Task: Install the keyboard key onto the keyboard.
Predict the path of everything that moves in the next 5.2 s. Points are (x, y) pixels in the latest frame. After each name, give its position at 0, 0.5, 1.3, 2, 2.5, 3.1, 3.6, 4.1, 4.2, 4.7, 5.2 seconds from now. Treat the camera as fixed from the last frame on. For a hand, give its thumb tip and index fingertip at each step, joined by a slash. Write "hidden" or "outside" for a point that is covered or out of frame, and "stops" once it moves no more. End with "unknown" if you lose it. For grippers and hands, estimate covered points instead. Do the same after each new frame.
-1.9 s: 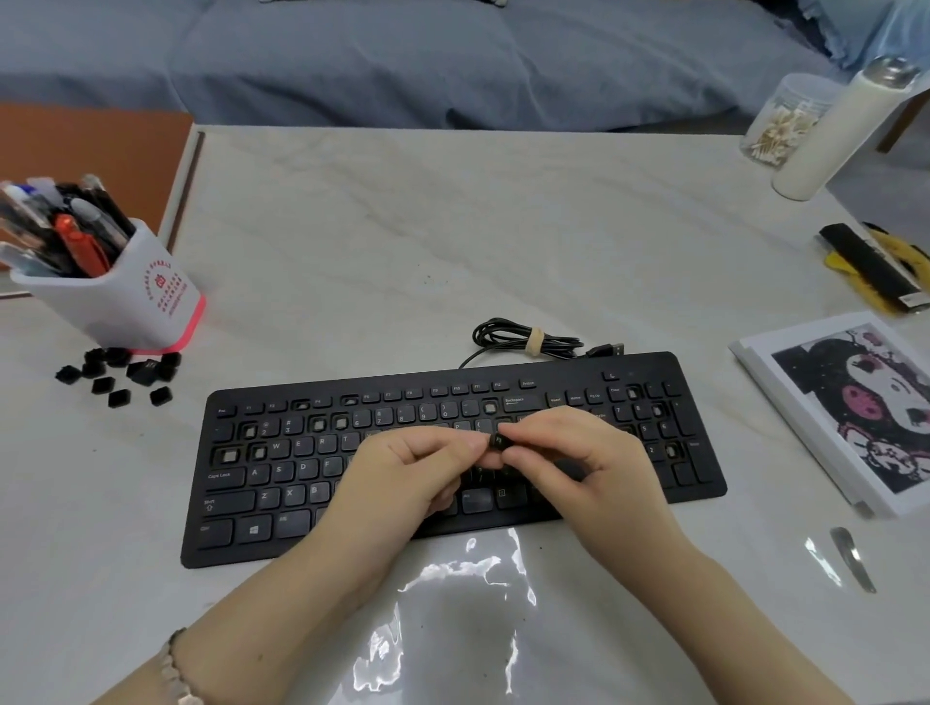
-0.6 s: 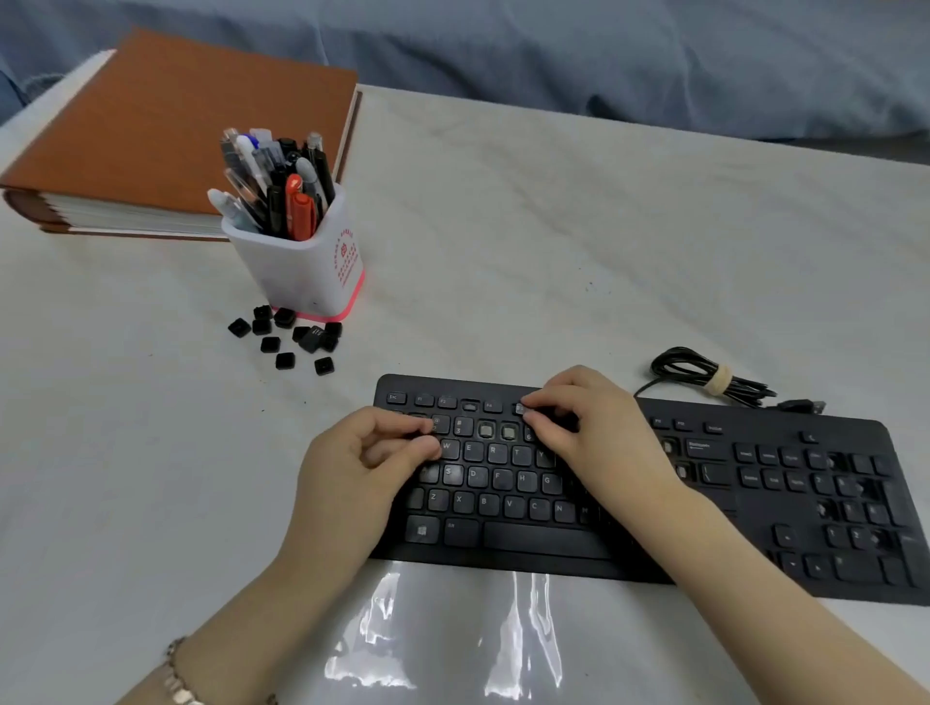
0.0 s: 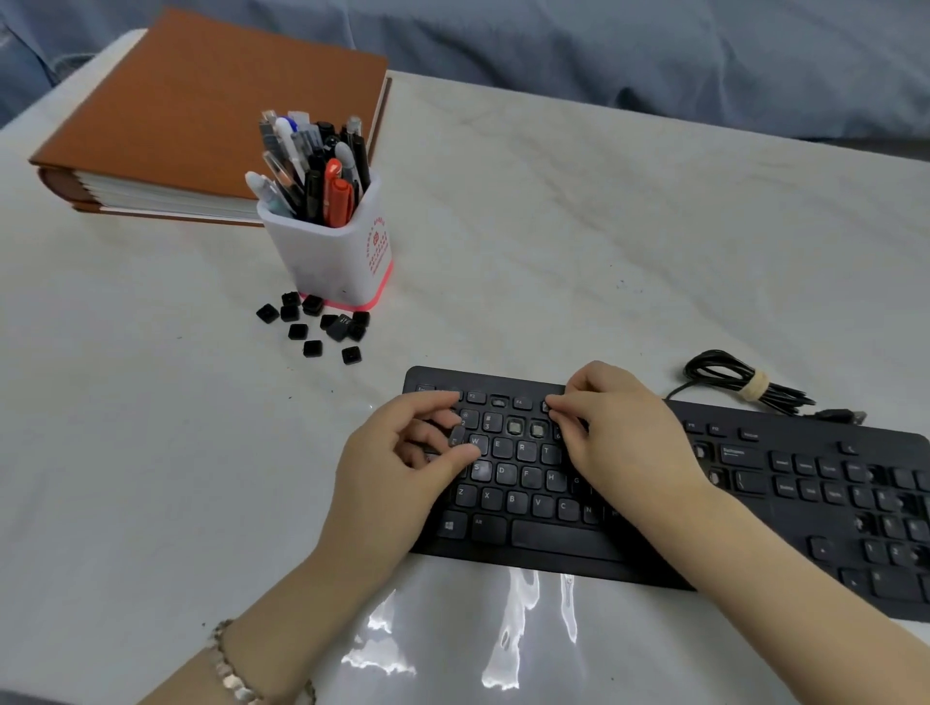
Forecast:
black function keycap: hidden hidden hidden hidden hidden (467, 393) (500, 399) stops
black number keycap: (312, 347) (312, 347) (312, 347) (312, 347) (312, 347) (312, 347) (312, 347) (312, 347) (312, 347) (312, 347) (333, 363)
left hand: (475, 449)/(468, 399) (474, 434)/(485, 403) (488, 448)/(500, 446) (495, 408)/(510, 380) (481, 394)/(505, 365) (473, 402)/(486, 386) (504, 404)/(516, 393) (506, 397)/(519, 391) (510, 398)/(519, 400) (503, 413)/(502, 413) (365, 376)/(348, 347)
right hand: (558, 416)/(556, 416) (579, 435)/(555, 404) (601, 423)/(605, 388) stops

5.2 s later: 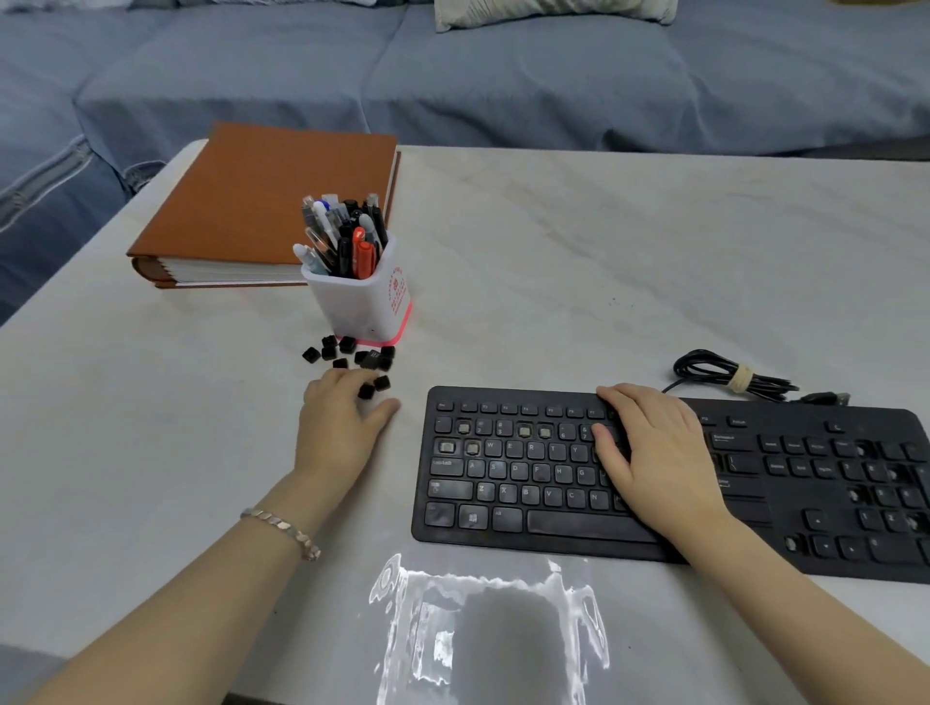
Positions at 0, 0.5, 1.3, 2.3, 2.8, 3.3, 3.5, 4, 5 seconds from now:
black letter keycap: (381, 382) (394, 388) (520, 414) (561, 442) (503, 430) (477, 445) stops
black number keycap: (366, 391) (410, 402) (515, 429) (428, 442) (388, 449) (385, 457) (392, 453) (393, 446) (394, 459)
left hand: (393, 399)/(378, 376) (397, 384)/(397, 382) (505, 416)/(521, 401) (548, 447)/(545, 434) (407, 452)/(398, 430) (406, 468)/(395, 443) (413, 467)/(402, 441) (411, 458)/(403, 433) (407, 465)/(408, 447)
right hand: (599, 421)/(604, 394) (599, 421)/(605, 393) (598, 421)/(603, 394) (555, 449)/(555, 434) (496, 435)/(492, 405) (471, 449)/(475, 436) (472, 447)/(471, 435) (480, 448)/(485, 432) (468, 451)/(469, 439)

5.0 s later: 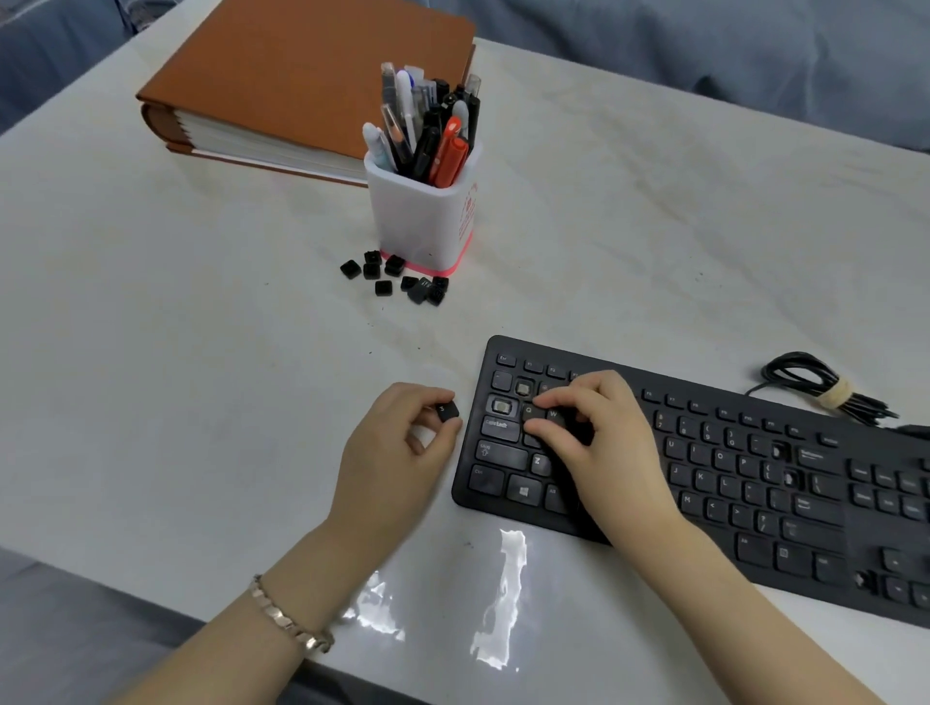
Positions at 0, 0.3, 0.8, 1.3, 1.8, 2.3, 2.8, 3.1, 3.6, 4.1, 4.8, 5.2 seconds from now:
black number keycap: (448, 411) (448, 412) (445, 409) (641, 465) (895, 537) outside outside outside hidden hidden hidden hidden
black Tab keycap: (418, 292) (418, 292) (418, 292) (418, 292) (418, 292) (418, 292) (418, 292) (418, 292) (418, 292) (418, 292) (420, 291) (498, 329)
black arrow keycap: (350, 269) (350, 269) (350, 269) (350, 269) (350, 269) (350, 269) (350, 269) (350, 269) (350, 269) (350, 269) (372, 312) (361, 343)
black bracket keycap: (437, 294) (437, 294) (437, 294) (437, 294) (437, 294) (437, 294) (437, 294) (437, 294) (437, 294) (437, 294) (434, 296) (435, 330)
left hand: (454, 419)/(461, 400) (452, 423)/(458, 402) (450, 418)/(457, 398) (524, 433)/(531, 406) (768, 493)/(788, 457) (814, 514)/(770, 444) (810, 510)/(776, 438) (811, 510)/(779, 437) (809, 512)/(774, 442) (459, 369)/(463, 331) (378, 318)/(386, 305) (365, 340)/(371, 325)
right hand: (527, 417)/(530, 402) (529, 411)/(528, 395) (537, 420)/(540, 412) (562, 433)/(563, 404) (860, 536)/(883, 513) outside outside outside outside (641, 412)/(612, 396) (409, 301)/(415, 279) (425, 301)/(425, 304)

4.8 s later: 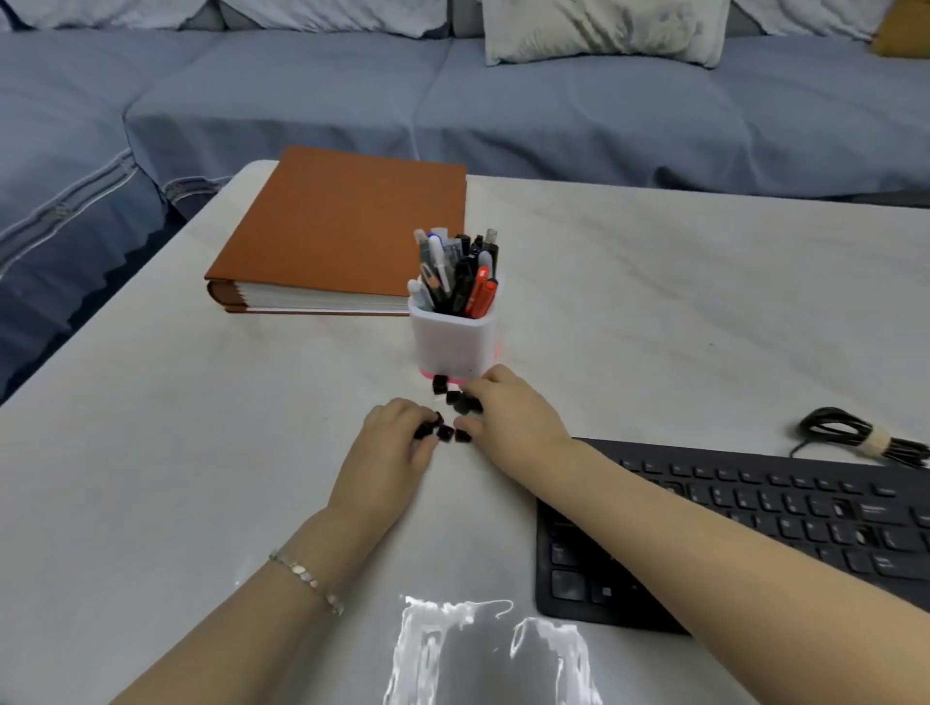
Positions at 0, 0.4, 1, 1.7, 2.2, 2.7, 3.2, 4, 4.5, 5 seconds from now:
black Tab keycap: (465, 404) (545, 431) (709, 485) (754, 559) (609, 509) (566, 503) (563, 502) (564, 503) hidden hidden
black arrow keycap: (424, 430) (420, 463) hidden hidden hidden hidden hidden hidden (580, 508) (711, 537)
black bracket keycap: (477, 406) (482, 436) (724, 497) (773, 519) (773, 519) (773, 519) (773, 519) (773, 519) (773, 519) hidden
left hand: (431, 435)/(436, 422) (424, 460)/(427, 443) (561, 493)/(600, 504) (749, 549)/(756, 574) (551, 487)/(567, 503) (545, 496)/(568, 516) (542, 494)/(565, 520) (529, 488)/(538, 512) (515, 444)/(608, 459) (634, 479)/(660, 474)
right hand: (459, 417)/(459, 394) (473, 414)/(471, 415) (708, 474)/(701, 477) (754, 590)/(770, 558) (617, 518)/(610, 498) (572, 501)/(566, 479) (565, 502)/(561, 479) (571, 506)/(560, 490) (618, 518)/(595, 484) (693, 548)/(677, 520)

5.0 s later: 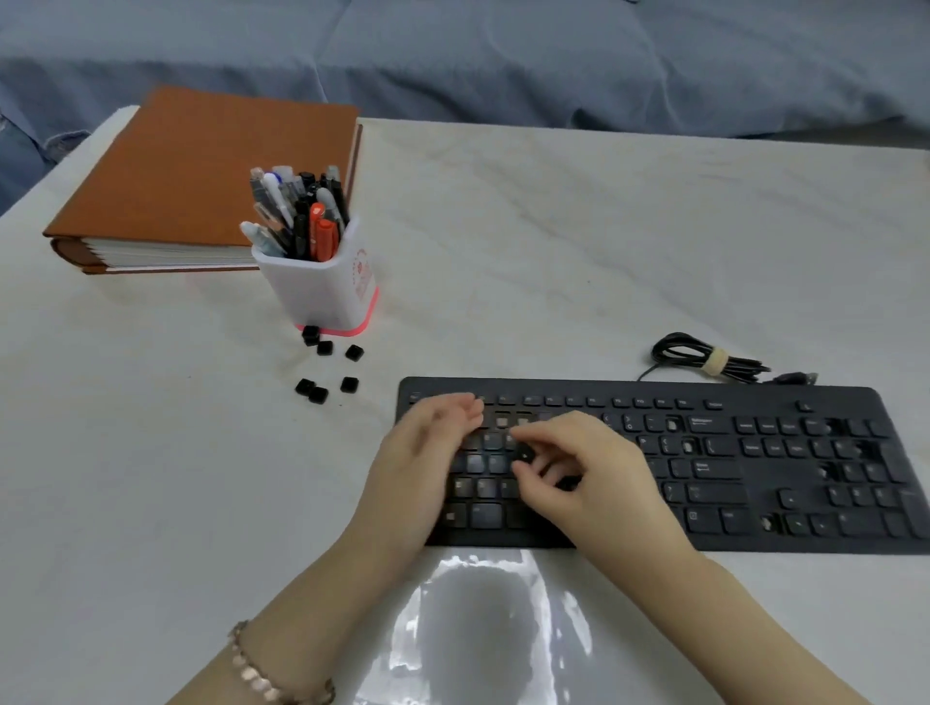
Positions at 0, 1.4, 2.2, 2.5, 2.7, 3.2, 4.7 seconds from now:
black arrow keycap: (523, 454) (772, 522) (772, 523) (772, 521) hidden hidden (771, 523)
black bracket keycap: hidden hidden hidden hidden hidden (698, 489) (686, 442)
left hand: (457, 407)/(484, 400) (627, 498)/(625, 460) (615, 474)/(614, 431) (613, 446)/(606, 437) (634, 448)/(650, 439) (702, 474)/(722, 500) (567, 461)/(542, 407)
right hand: (513, 466)/(498, 442) (776, 522)/(763, 505) (777, 527)/(764, 502) (779, 529)/(762, 505) (760, 521)/(749, 491) (733, 511)/(711, 468) (684, 448)/(676, 421)

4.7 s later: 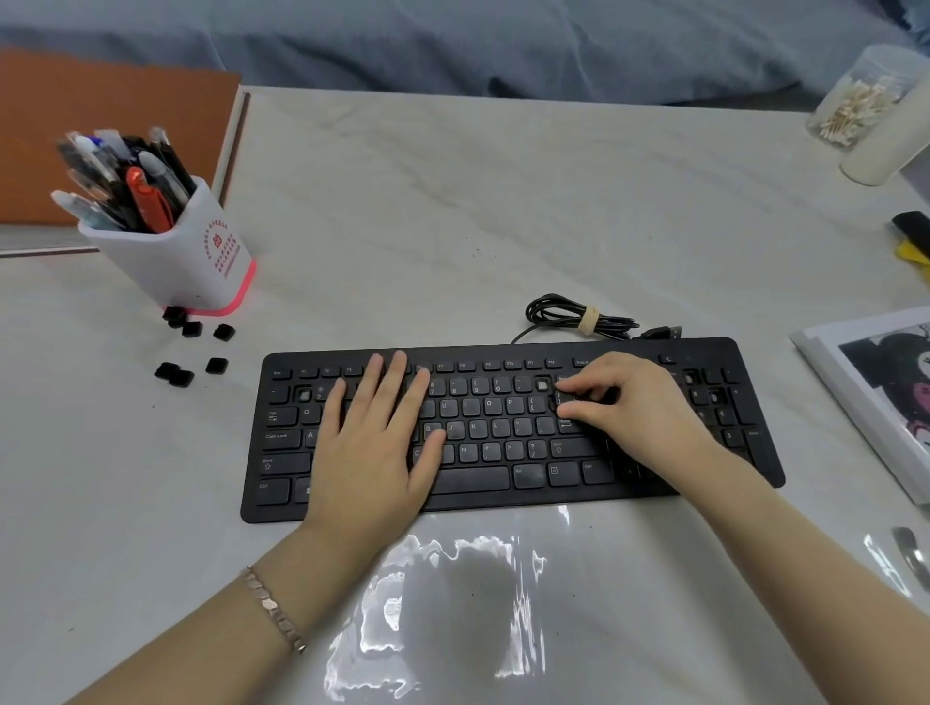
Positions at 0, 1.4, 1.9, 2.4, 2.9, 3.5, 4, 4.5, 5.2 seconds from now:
black square keycap: (217, 365) (217, 365) (217, 365) (208, 365) (200, 365) (213, 362) (316, 381) (406, 416) (535, 438)
black square keycap: (182, 378) (182, 378) (182, 378) (182, 378) (162, 389) (137, 404) (252, 399) (304, 431) (434, 439)
black square keycap: (167, 371) (167, 371) (167, 371) (167, 371) hidden hidden (229, 417) (281, 450) hidden
left hand: (435, 426)/(419, 376) (434, 425)/(416, 376) (432, 426)/(417, 378) (263, 386)/(257, 343) (170, 395)/(158, 402) (152, 398)/(156, 391) (262, 386)/(280, 378) (300, 424)/(324, 410) (438, 446)/(454, 426)
right hand: (554, 406)/(549, 381) (549, 403)/(543, 384) (563, 425)/(559, 401) (391, 411)/(384, 403) (219, 376)/(205, 360) (206, 371)/(191, 356) (293, 414)/(308, 367) (393, 433)/(377, 402) (537, 436)/(530, 425)

